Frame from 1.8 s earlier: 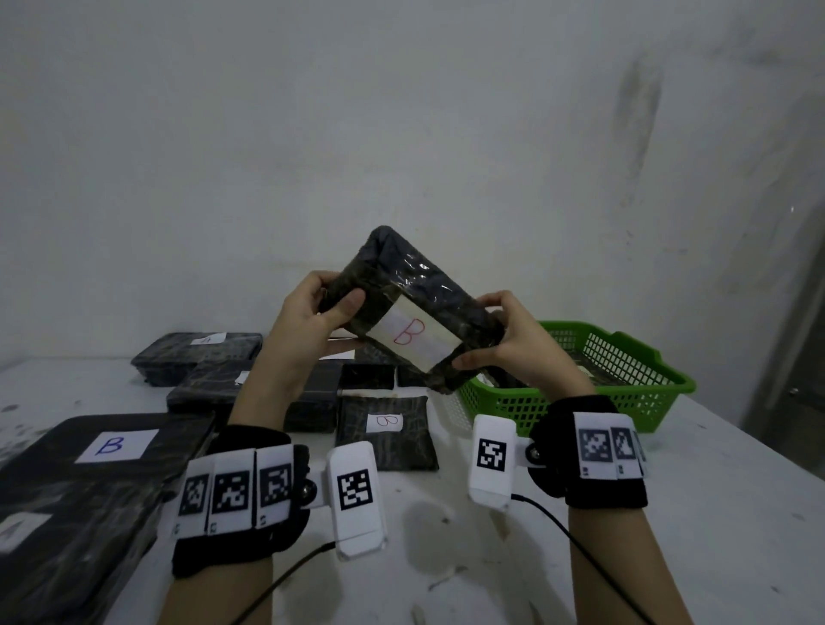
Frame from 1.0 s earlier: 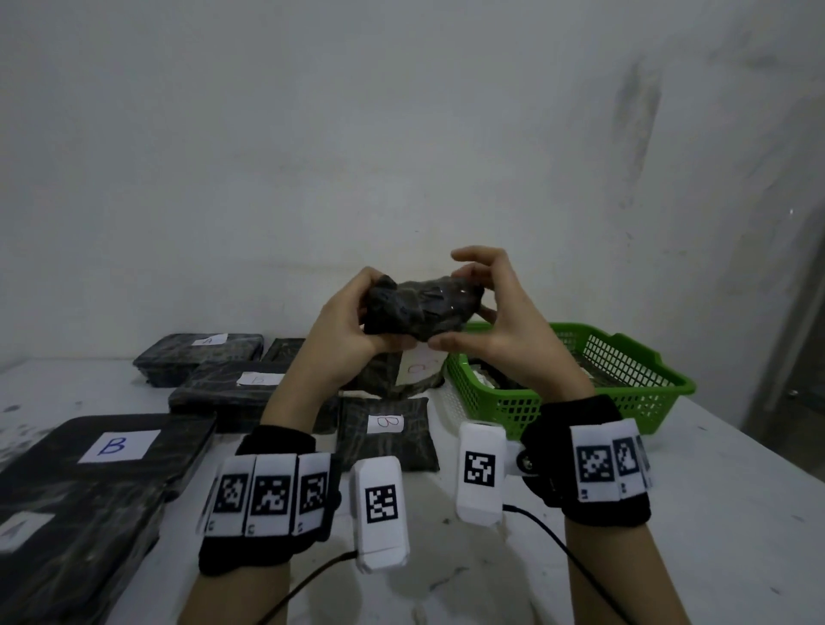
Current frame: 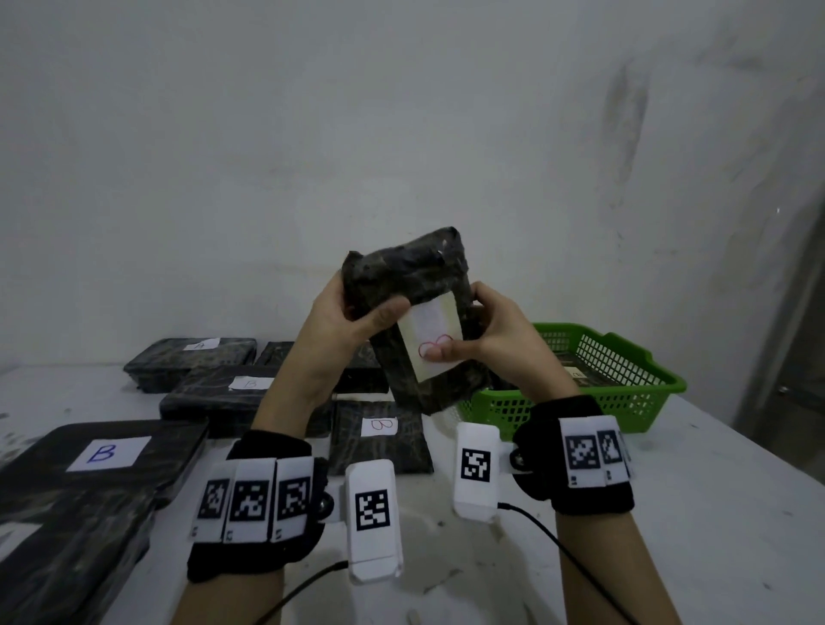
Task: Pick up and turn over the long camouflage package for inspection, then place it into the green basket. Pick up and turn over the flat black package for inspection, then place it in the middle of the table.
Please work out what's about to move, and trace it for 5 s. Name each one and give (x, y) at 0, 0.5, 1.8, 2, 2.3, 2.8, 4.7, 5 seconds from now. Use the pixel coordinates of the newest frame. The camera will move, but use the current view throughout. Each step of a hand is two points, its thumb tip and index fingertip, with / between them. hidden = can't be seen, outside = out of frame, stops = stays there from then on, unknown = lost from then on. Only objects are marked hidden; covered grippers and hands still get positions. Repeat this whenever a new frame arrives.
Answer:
long camouflage package with red B label: (415, 320) (415, 312) (474, 329) (475, 354) (511, 347) (588, 312) (598, 372) (598, 372)
flat black square package with red B label: (380, 437) (380, 437) (380, 437) (380, 437) (380, 437) (380, 437) (380, 441) (420, 364)
left hand: (419, 301)/(391, 273) (418, 326)/(384, 284) (410, 337)/(399, 309) (408, 351)/(401, 320) (435, 353)/(422, 319) (521, 312)/(524, 316) (384, 409)/(366, 425) (397, 347)/(377, 347)
right hand: (422, 351)/(439, 308) (420, 331)/(433, 298) (510, 324)/(500, 321) (511, 344)/(508, 338) (534, 347)/(531, 336) (618, 325)/(598, 295) (399, 434)/(406, 412) (416, 323)/(426, 283)

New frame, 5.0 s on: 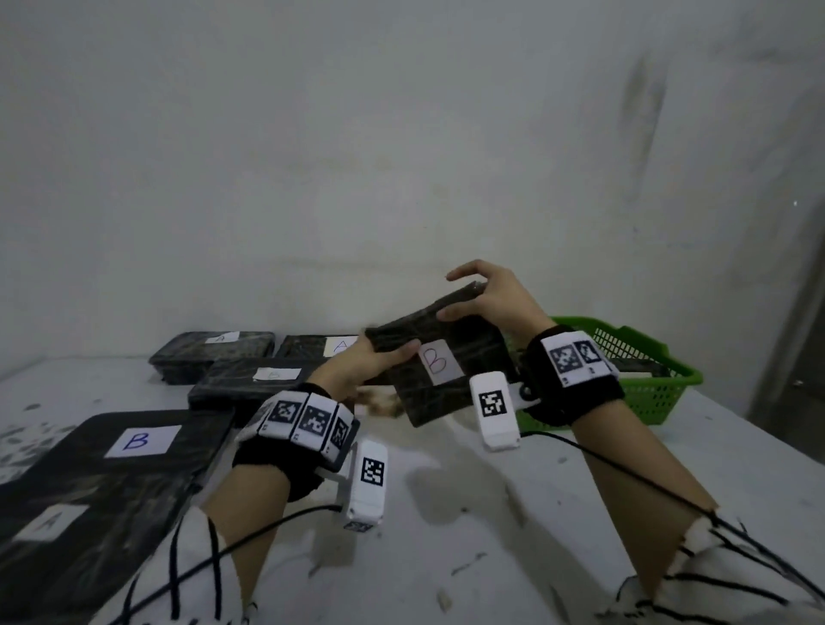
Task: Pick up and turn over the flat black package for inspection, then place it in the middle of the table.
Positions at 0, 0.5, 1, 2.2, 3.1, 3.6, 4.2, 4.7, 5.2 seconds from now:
flat black square package with red B label: (441, 356) (446, 331) (459, 292) (457, 287) (459, 311) (472, 307) (465, 303) (459, 303) (434, 297)
left hand: (420, 339)/(398, 339) (426, 331)/(410, 298) (444, 296)/(423, 266) (423, 297)/(419, 226) (434, 304)/(430, 286) (444, 295)/(439, 283) (446, 296)/(445, 285) (446, 285)/(447, 279) (394, 275)/(376, 254)
right hand: (439, 315)/(448, 276) (464, 316)/(470, 296) (476, 310)/(477, 282) (503, 294)/(476, 280) (484, 319)/(475, 303) (495, 322)/(491, 289) (487, 296)/(488, 280) (475, 299)/(470, 283) (480, 314)/(475, 304)

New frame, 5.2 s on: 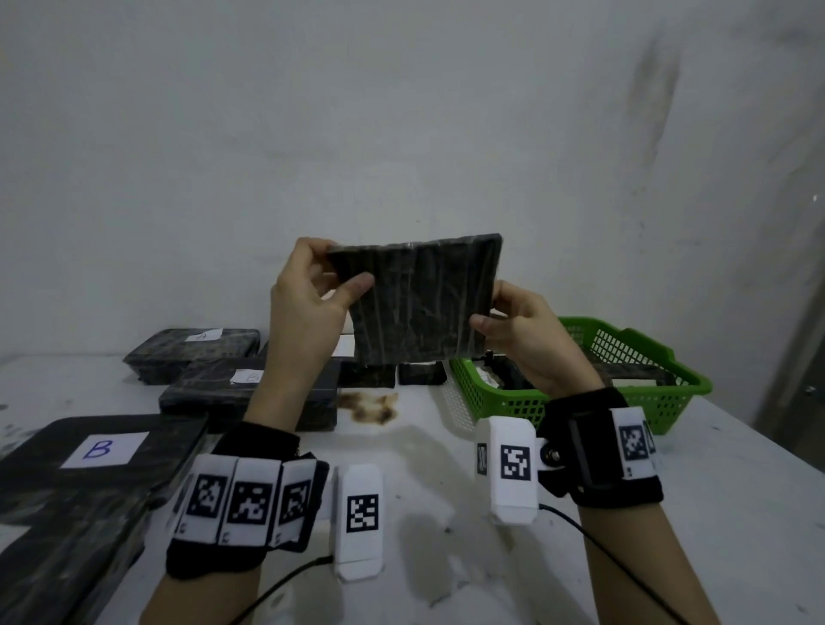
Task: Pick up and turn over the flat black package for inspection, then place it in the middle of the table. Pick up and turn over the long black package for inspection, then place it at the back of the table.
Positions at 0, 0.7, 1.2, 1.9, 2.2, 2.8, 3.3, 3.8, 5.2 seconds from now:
flat black square package with red B label: (418, 299) (435, 302) (442, 302) (437, 271) (462, 290) (446, 297) (440, 333) (313, 412) (286, 500)
left hand: (371, 274)/(350, 251) (404, 298)/(421, 275) (422, 308)/(427, 290) (356, 252)/(365, 267) (423, 283)/(347, 214) (414, 310)/(423, 269) (415, 328)/(441, 302) (251, 469)/(269, 451) (246, 533)/(226, 520)
right hand: (468, 318)/(462, 307) (454, 314)/(446, 289) (456, 308)/(447, 289) (442, 342)/(449, 315) (477, 275)/(496, 267) (457, 304)/(468, 287) (453, 332)/(433, 323) (315, 454)/(311, 449) (264, 454)/(287, 446)

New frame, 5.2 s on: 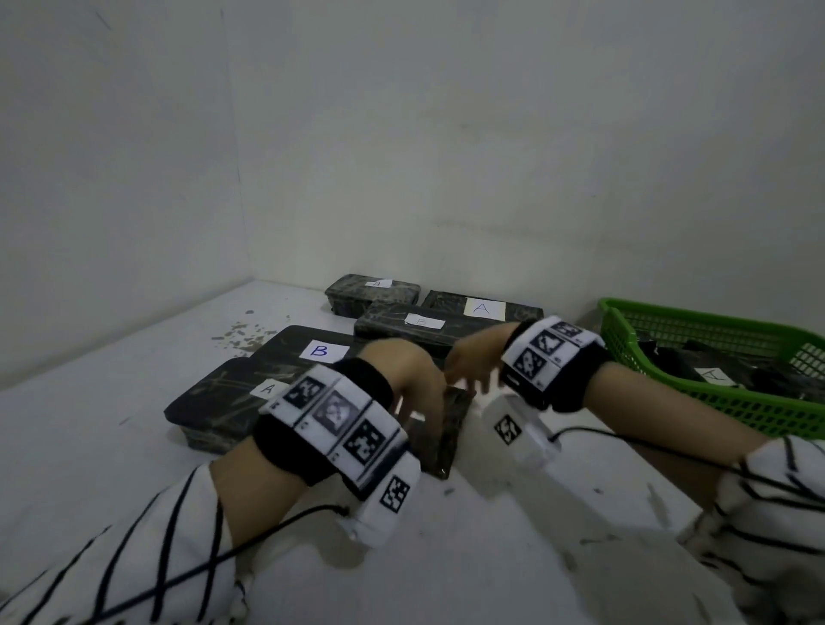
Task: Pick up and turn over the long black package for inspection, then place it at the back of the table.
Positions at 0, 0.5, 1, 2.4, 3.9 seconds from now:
flat black square package with red B label: (436, 429) (512, 376) stops
long black box package with small B label: (423, 331) (423, 331) (508, 250) (703, 220) (673, 236)

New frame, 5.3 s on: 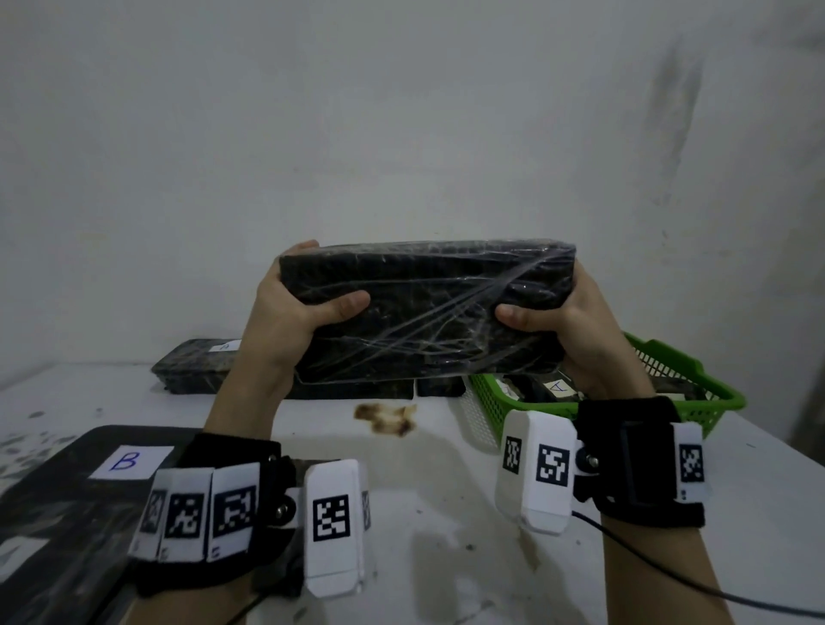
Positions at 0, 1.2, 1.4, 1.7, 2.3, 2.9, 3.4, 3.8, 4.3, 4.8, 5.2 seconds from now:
long black box package with small B label: (428, 311) (446, 272) (451, 272) (452, 268) (407, 287) (439, 284) (431, 270) (385, 249) (456, 289) (454, 282) (439, 279)
left hand: (369, 299)/(329, 247) (339, 235)/(332, 243) (330, 251)/(327, 250) (345, 285)/(298, 186) (397, 315)/(379, 240) (428, 318)/(423, 235) (416, 307)/(429, 248) (310, 246)/(290, 224) (429, 318)/(347, 212) (457, 325)/(416, 210) (431, 317)/(398, 229)
right hand: (490, 323)/(511, 255) (541, 281)/(579, 232) (547, 282)/(589, 229) (546, 291)/(585, 256) (404, 328)/(427, 217) (449, 308)/(463, 251) (433, 304)/(465, 206) (468, 333)/(544, 286) (457, 322)/(476, 242) (466, 314)/(469, 241) (448, 322)/(457, 228)

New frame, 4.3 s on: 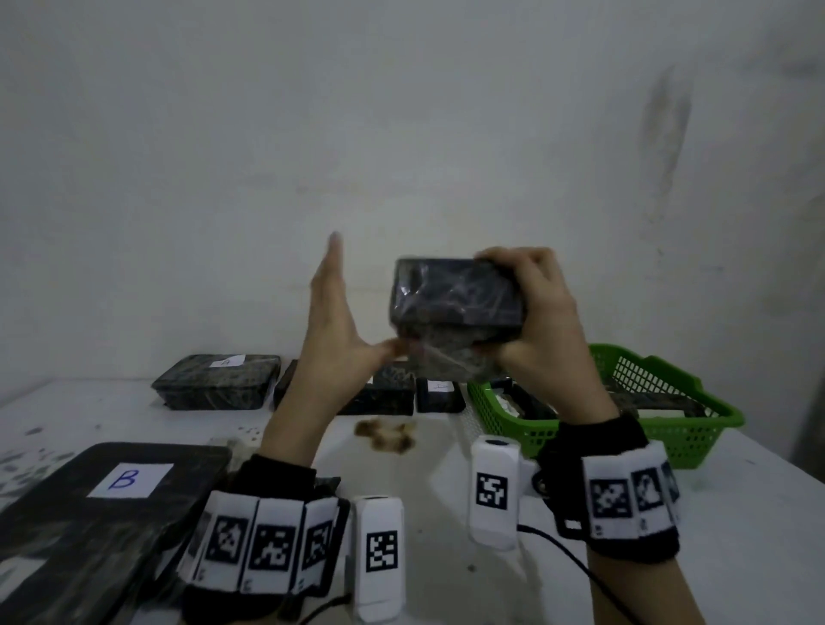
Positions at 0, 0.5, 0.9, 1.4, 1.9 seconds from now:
long black box package with small B label: (456, 309) (455, 302) (440, 299) (436, 300) (433, 305)
left hand: (430, 337)/(350, 233) (458, 344)/(418, 233) (432, 336)/(400, 251) (434, 331)/(427, 240) (383, 358)/(374, 287)
right hand: (458, 341)/(475, 263) (467, 333)/(470, 262) (449, 341)/(458, 251) (448, 330)/(461, 259) (466, 351)/(483, 264)

